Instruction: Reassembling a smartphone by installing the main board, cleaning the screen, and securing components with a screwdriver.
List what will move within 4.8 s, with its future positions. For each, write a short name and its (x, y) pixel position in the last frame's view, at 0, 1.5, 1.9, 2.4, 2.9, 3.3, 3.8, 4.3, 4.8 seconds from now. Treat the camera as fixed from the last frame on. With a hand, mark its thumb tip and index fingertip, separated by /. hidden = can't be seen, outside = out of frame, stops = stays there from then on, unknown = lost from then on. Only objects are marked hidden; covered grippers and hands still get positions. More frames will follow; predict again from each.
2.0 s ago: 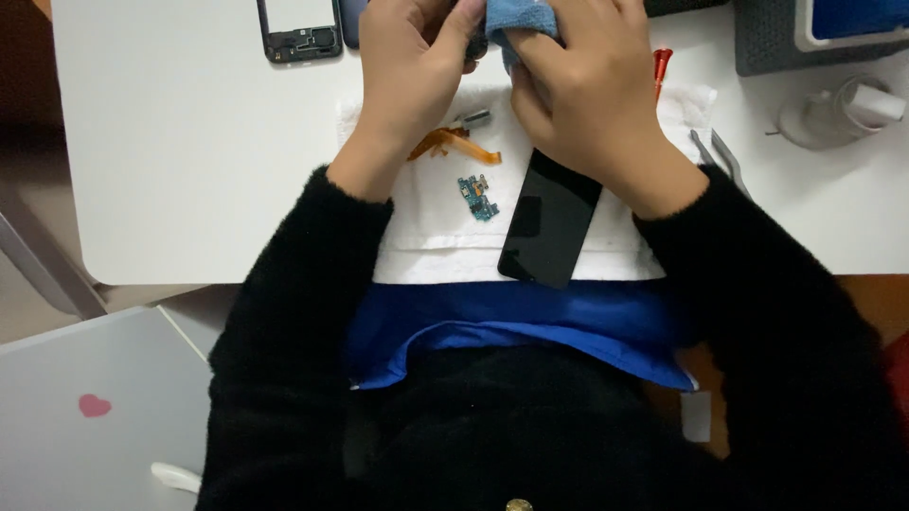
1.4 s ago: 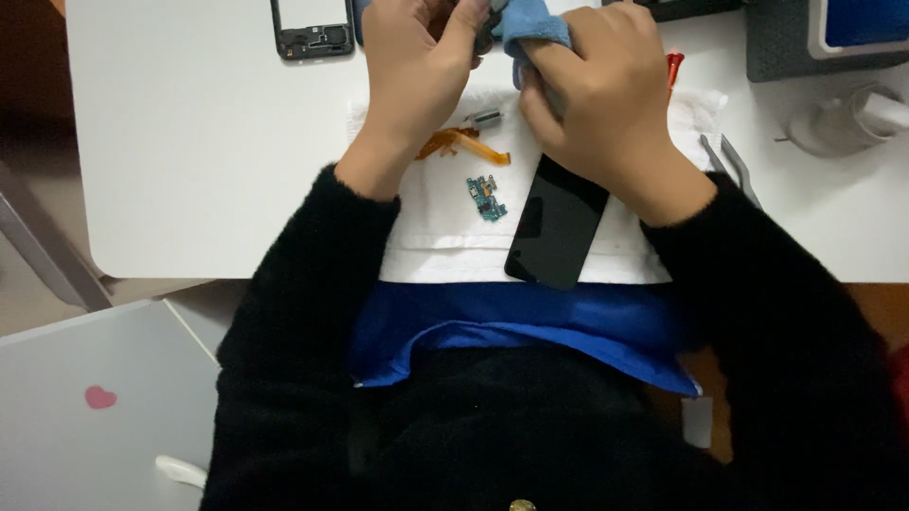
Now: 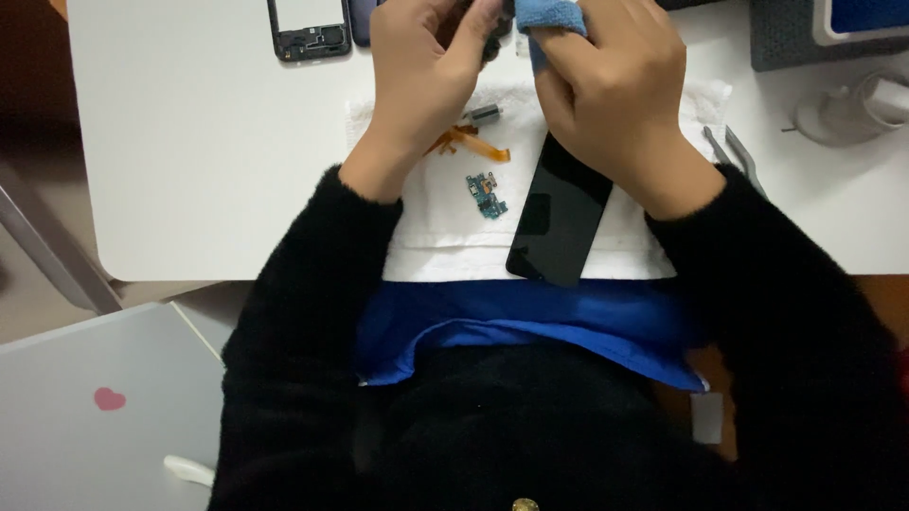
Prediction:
blue microfiber cloth: (548, 17) (547, 22) (544, 34) (546, 39) (540, 41) (532, 26) (530, 29) (516, 50) (533, 54)
left hand: outside/(489, 29) (495, 1)/(507, 17) outside/(510, 6) outside/(488, 34) outside/(479, 33) outside/(512, 12) outside/(508, 0) outside/(495, 24) outside/(496, 2)
right hand: (573, 47)/(575, 68) (565, 60)/(573, 74) (560, 73)/(582, 92) (568, 75)/(587, 101) (559, 74)/(575, 103) (551, 64)/(556, 75) (559, 59)/(552, 73) (540, 71)/(553, 90) (547, 84)/(565, 110)

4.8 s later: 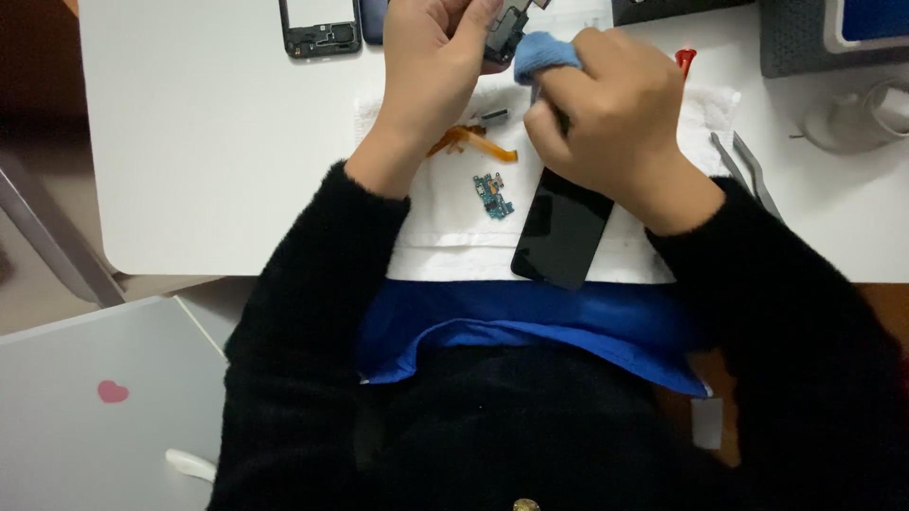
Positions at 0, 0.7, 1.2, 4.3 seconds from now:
blue microfiber cloth: (544, 55) (544, 66) (555, 81) (580, 102)
phone main board with metal shields: (508, 28) (517, 29) (523, 29) (533, 48)
left hand: outside/(509, 2) (522, 15)/(541, 30) (512, 7)/outside (519, 23)/(526, 6)
right hand: (558, 86)/(574, 112) (556, 33)/(543, 19) (524, 57)/(593, 80) (547, 43)/(602, 39)

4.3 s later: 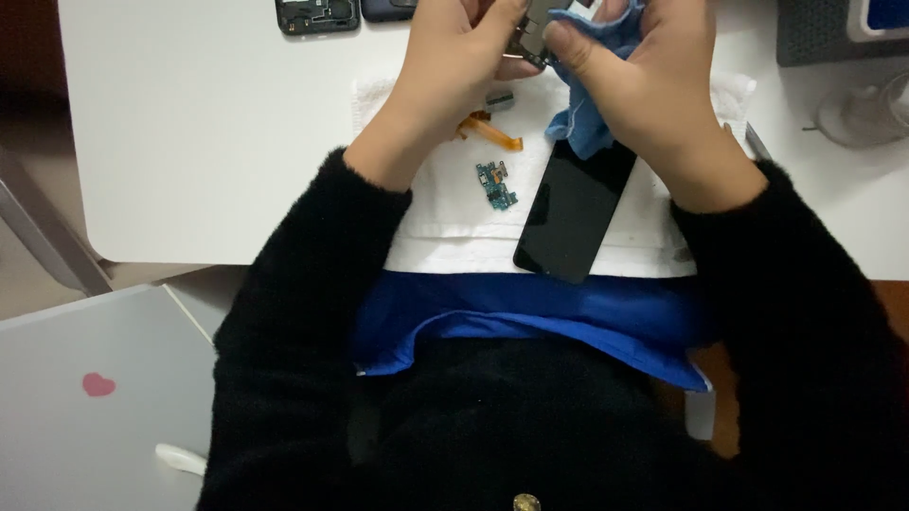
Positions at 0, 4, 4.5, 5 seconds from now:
blue microfiber cloth: (589, 88) hidden hidden (581, 105)
phone main board with metal shields: (543, 28) (558, 49) (564, 52) hidden
left hand: (529, 0)/outside (545, 27)/(553, 21) (556, 21)/(555, 33) outside/(472, 22)

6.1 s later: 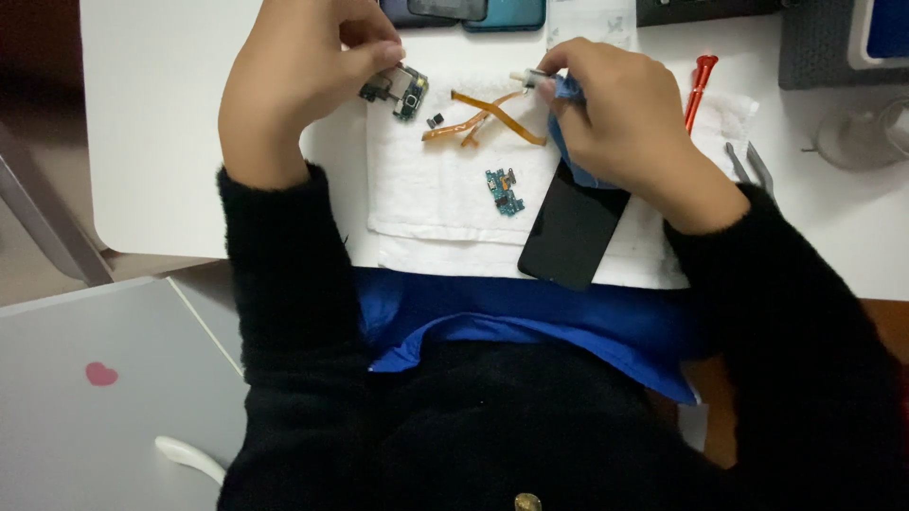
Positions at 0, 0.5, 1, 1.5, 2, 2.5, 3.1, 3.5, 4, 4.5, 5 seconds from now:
blue microfiber cloth: (572, 131) (583, 121) (707, 50) (578, 129) (583, 136) (573, 149) (553, 158) (557, 158) (562, 156) (582, 158) (602, 118)
phone main board with metal shields: (396, 88) (357, 74) stops
orange flex ribbon cable: (472, 122) (513, 90) (516, 66) (532, 81) (547, 96) (449, 63) (490, 34) (491, 48) (498, 62) (546, 49) (555, 28)
small gray tube with white tip: (534, 78) (550, 58) outside stops
left hand: (393, 50)/(395, 56) (517, 101)/(465, 124) (520, 92)/(512, 86) (539, 119)/(535, 119) (541, 108)/(537, 119) outside (503, 14)/(504, 5) (489, 1)/outside (506, 14)/outside (530, 53)/outside (536, 54)/(534, 5)
right hand: (549, 88)/(549, 73) (571, 69)/(570, 50) outside (537, 92)/(551, 63) (561, 69)/(565, 90) (559, 73)/(560, 93) (527, 98)/(530, 108) (530, 100)/(520, 107) (539, 87)/(535, 107) (558, 77)/(558, 116) (617, 24)/(593, 47)

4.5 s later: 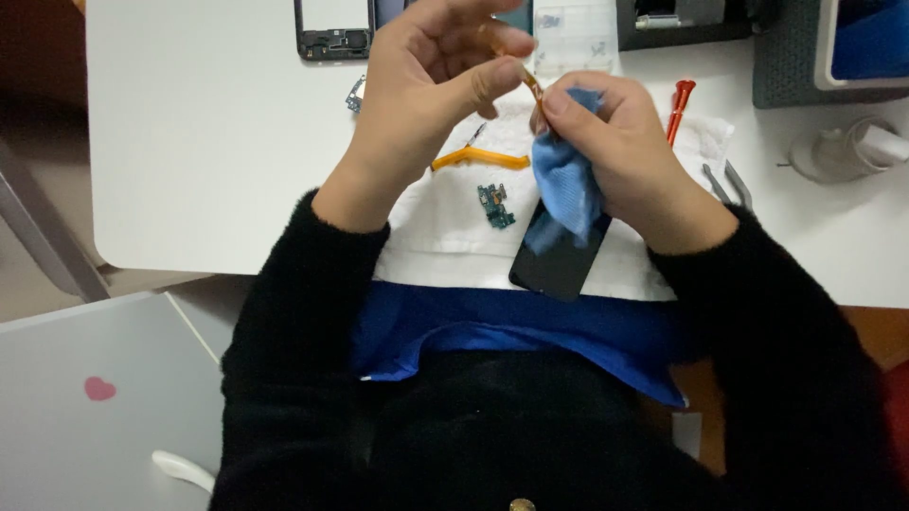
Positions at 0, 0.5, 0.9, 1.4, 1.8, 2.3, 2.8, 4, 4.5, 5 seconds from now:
blue microfiber cloth: (567, 170) (585, 133) (629, 115) (569, 146) (566, 148) (560, 152) (557, 152) (575, 112) (571, 117) (559, 128)
orange flex ribbon cable: (525, 75) (530, 60) (520, 97) (518, 153) (546, 92) hidden hidden hidden hidden (517, 96)
left hand: (516, 75)/(513, 16) (521, 76)/(518, 31) (524, 75)/(526, 9) (539, 122)/(568, 43) (532, 112)/(559, 89) (546, 114)/(551, 109) (539, 99)/(530, 108) (535, 84)/(532, 92) (540, 84)/(530, 99) (512, 57)/(512, 75)
right hand: (543, 95)/(544, 131) (596, 47)/(576, 68) (624, 67)/(646, 49) (537, 97)/(553, 92) (538, 97)/(563, 96) (522, 107)/(547, 108) (517, 108)/(546, 113) (519, 91)/(561, 98) (522, 97)/(532, 102) (510, 134)/(534, 126)

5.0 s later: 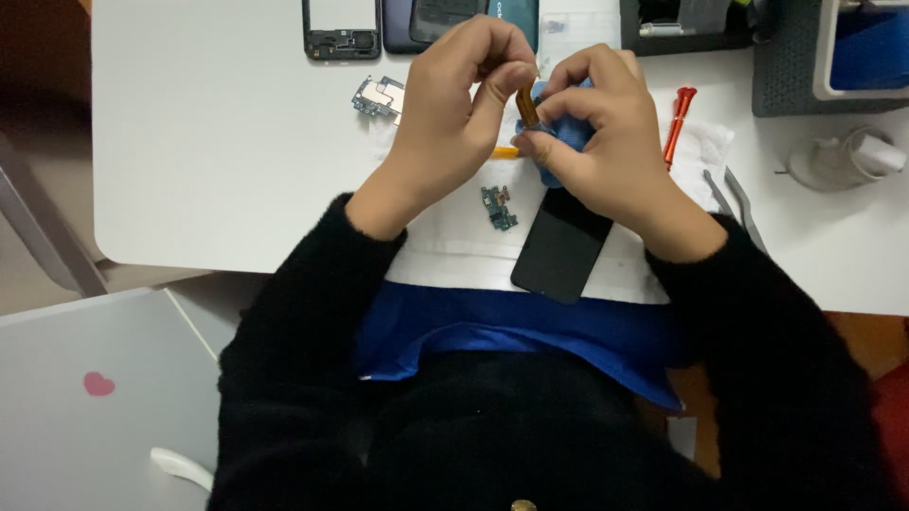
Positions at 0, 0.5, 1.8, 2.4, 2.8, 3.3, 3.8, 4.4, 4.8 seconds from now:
blue microfiber cloth: (564, 132) (562, 138) (571, 116) (574, 135) (566, 141) (545, 142) (534, 145) (530, 144) (529, 139)
orange flex ribbon cable: (524, 99) (514, 78) (536, 103) (547, 152) (534, 131) (534, 172) (559, 180) (564, 187) hidden
left hand: (521, 61)/(520, 79) (484, 23)/(488, 36) (532, 61)/(526, 72) (546, 80)/(540, 92) (539, 64)/(532, 73) (553, 78)/(547, 84) (558, 91)/(550, 101) (538, 89)/(516, 109) (514, 70)/(516, 89)
right hand: (515, 137)/(539, 129) (521, 131)/(539, 128) (581, 67)/(561, 61) (573, 73)/(555, 69) (576, 72)/(554, 99) (537, 106)/(531, 103) (541, 107)/(537, 118) (530, 115)/(542, 130) (530, 123)/(536, 128)

